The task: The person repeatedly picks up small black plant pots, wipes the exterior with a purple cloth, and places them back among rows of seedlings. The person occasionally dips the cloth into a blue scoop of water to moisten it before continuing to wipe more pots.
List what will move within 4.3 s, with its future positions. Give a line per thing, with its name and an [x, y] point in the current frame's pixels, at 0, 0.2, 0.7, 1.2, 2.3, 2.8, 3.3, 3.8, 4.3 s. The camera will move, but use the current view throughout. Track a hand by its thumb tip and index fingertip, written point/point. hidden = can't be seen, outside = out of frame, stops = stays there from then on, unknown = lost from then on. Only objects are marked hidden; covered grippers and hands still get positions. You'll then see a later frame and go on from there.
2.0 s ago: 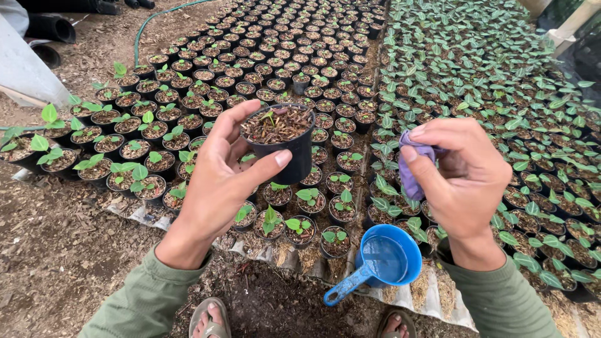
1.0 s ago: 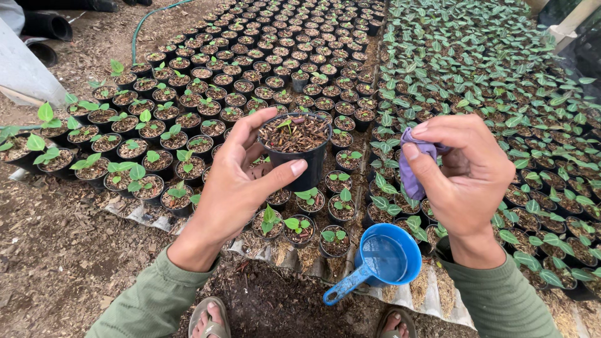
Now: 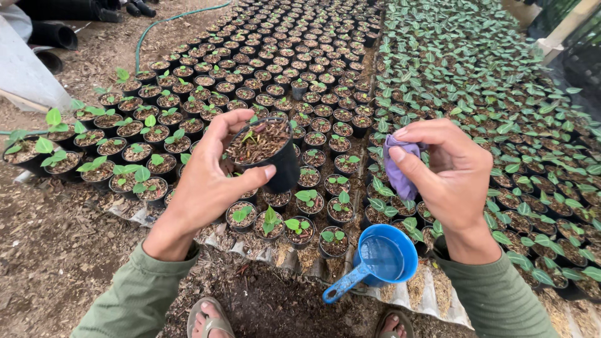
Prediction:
small black pot with tiny sprout: [265, 153] [254, 156] [264, 142] [279, 91] [283, 94] stops
small black pot with green-leaf seedling: [275, 92] [275, 92] [275, 92] [275, 92] [275, 92] [275, 92] [267, 87] [267, 89] [265, 71]
purple cloth: [400, 166] [401, 173] [379, 161] [360, 132] [339, 116] [342, 128] [344, 133] [348, 141] [346, 141]
left hand: [272, 170]/[255, 116] [266, 178]/[246, 128] [273, 154]/[255, 120] [286, 104]/[271, 74] [289, 104]/[277, 84] [287, 110]/[277, 90] [277, 100]/[263, 83] [272, 107]/[260, 83] [272, 89]/[256, 64]
right hand: [398, 151]/[404, 137] [397, 160]/[399, 144] [375, 151]/[371, 142] [358, 125]/[356, 118] [339, 110]/[338, 106] [342, 122]/[341, 119] [344, 128]/[344, 124] [348, 135]/[347, 131] [346, 136]/[345, 131]

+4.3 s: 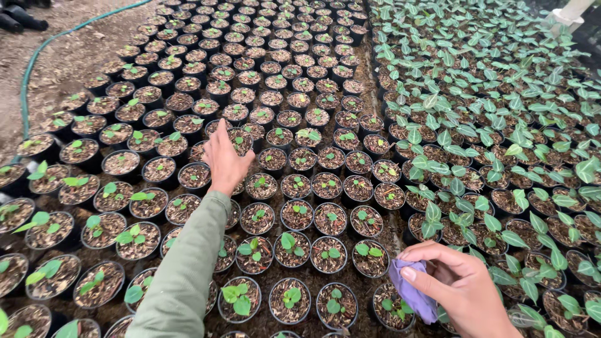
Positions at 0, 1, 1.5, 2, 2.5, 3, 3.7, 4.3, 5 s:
purple cloth: [413, 289] outside outside outside outside outside outside outside outside
left hand: [252, 154]/[219, 120] outside/[178, 330] outside outside outside outside unknown
right hand: [411, 277]/[406, 265] outside outside outside outside outside outside outside outside

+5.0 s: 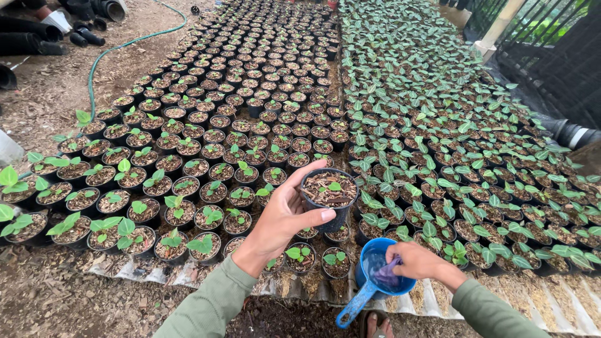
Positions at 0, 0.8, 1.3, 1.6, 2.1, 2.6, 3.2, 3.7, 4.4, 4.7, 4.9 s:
small black pot with green-leaf seedling: [329, 198] [319, 184] [285, 179] [269, 176] [273, 184] [272, 181] [255, 181] [285, 183] [289, 181] [288, 185] [278, 183]
purple cloth: [388, 272] [393, 193] [329, 179] [307, 187] [315, 191] [300, 205] [302, 227] [329, 198] [324, 208] [346, 183] [319, 199]
left hand: [332, 217]/[328, 163] [315, 190]/[316, 145] [286, 188]/[280, 135] [272, 185]/[260, 135] [281, 198]/[264, 144] [277, 192]/[263, 142] [247, 189]/[242, 134] [297, 214]/[275, 144] [294, 205]/[280, 147] [291, 204]/[279, 149] [273, 196]/[273, 157]
right hand: [394, 271]/[391, 261] [416, 186]/[399, 169] [332, 187]/[336, 162] [305, 208]/[307, 180] [312, 201]/[314, 183] [297, 223]/[296, 205] [307, 237]/[300, 224] [327, 210]/[330, 191] [320, 217]/[325, 199] [334, 186]/[344, 169] [316, 209]/[321, 193]

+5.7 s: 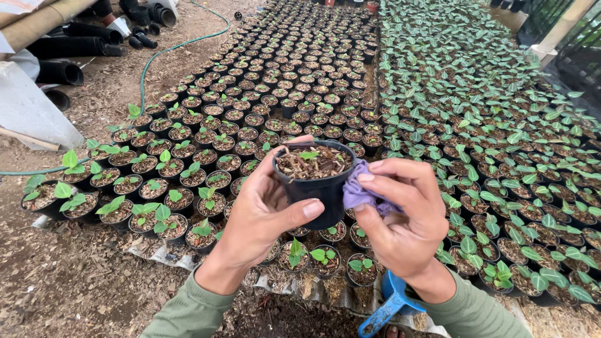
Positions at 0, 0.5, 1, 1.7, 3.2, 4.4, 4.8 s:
small black pot with green-leaf seedling: [315, 181] [316, 174] [317, 177] [303, 177] [314, 177] [296, 169] [311, 176]
purple cloth: [363, 190] [355, 191] [360, 188] [340, 191] [361, 191] [339, 220] [345, 209]
left hand: [318, 208]/[309, 142] [326, 198]/[306, 139] [327, 199]/[310, 141] [303, 189]/[298, 140] [322, 206]/[311, 154] [296, 185]/[292, 147] [310, 196]/[308, 155]
right hand: [358, 198]/[365, 178] [351, 196]/[359, 179] [353, 194]/[363, 176] [339, 204]/[339, 187] [353, 202]/[363, 188] [342, 231]/[340, 216] [342, 224]/[343, 210]

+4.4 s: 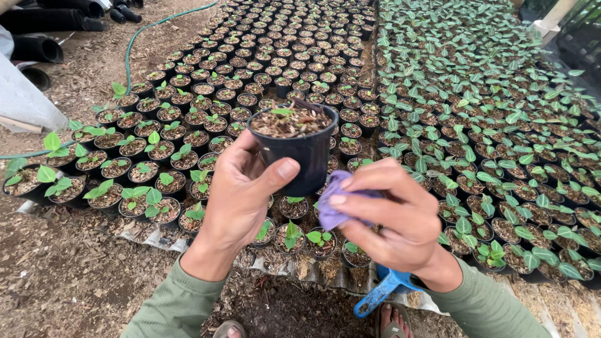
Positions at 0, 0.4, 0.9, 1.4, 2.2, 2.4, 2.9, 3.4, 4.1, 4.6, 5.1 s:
small black pot with green-leaf seedling: [294, 146] [310, 154] [330, 148] [342, 150] [320, 150] [314, 152] [326, 155] [322, 153] [311, 150] [315, 151] [322, 158]
purple cloth: [339, 201] [345, 189] [383, 163] [358, 182] [374, 162] [360, 170] [361, 178] [377, 169] [350, 169] [372, 170] [372, 164]
left hand: [294, 164]/[290, 123] [309, 176]/[307, 132] [337, 193]/[326, 130] [342, 184]/[307, 118] [307, 181]/[309, 117] [321, 184]/[316, 134] [340, 183]/[319, 154] [344, 181]/[319, 141] [317, 172]/[310, 135] [308, 169]/[302, 119] [315, 171]/[316, 154]
right hand: [341, 212]/[340, 196] [342, 205]/[343, 190] [372, 166]/[383, 151] [347, 184]/[358, 169] [369, 173]/[375, 155] [357, 179]/[363, 164] [348, 184]/[359, 168] [361, 166]/[373, 152] [344, 181]/[348, 166] [363, 174]/[375, 160] [362, 166]/[373, 151]

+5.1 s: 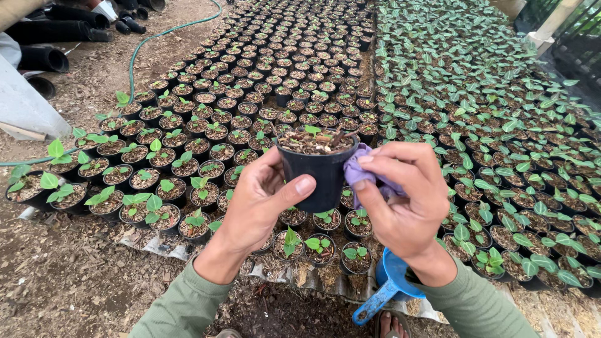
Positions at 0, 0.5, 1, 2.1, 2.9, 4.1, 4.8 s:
small black pot with green-leaf seedling: [317, 167] [316, 167] [292, 155] [313, 166] [314, 165] [320, 171] [324, 160]
purple cloth: [366, 174] [365, 177] [346, 195] [351, 191] [373, 182] [382, 178] [379, 180]
left hand: [311, 180]/[312, 164] [314, 180]/[314, 160] [274, 159]/[294, 138] [312, 188]/[309, 143] [326, 192]/[304, 138] [324, 202]/[317, 143] [318, 195]/[298, 137]
right hand: [357, 175]/[367, 160] [351, 172]/[361, 161] [343, 203]/[343, 189] [341, 198]/[351, 186] [358, 178]/[367, 165] [369, 166]/[379, 155] [366, 174]/[380, 162]

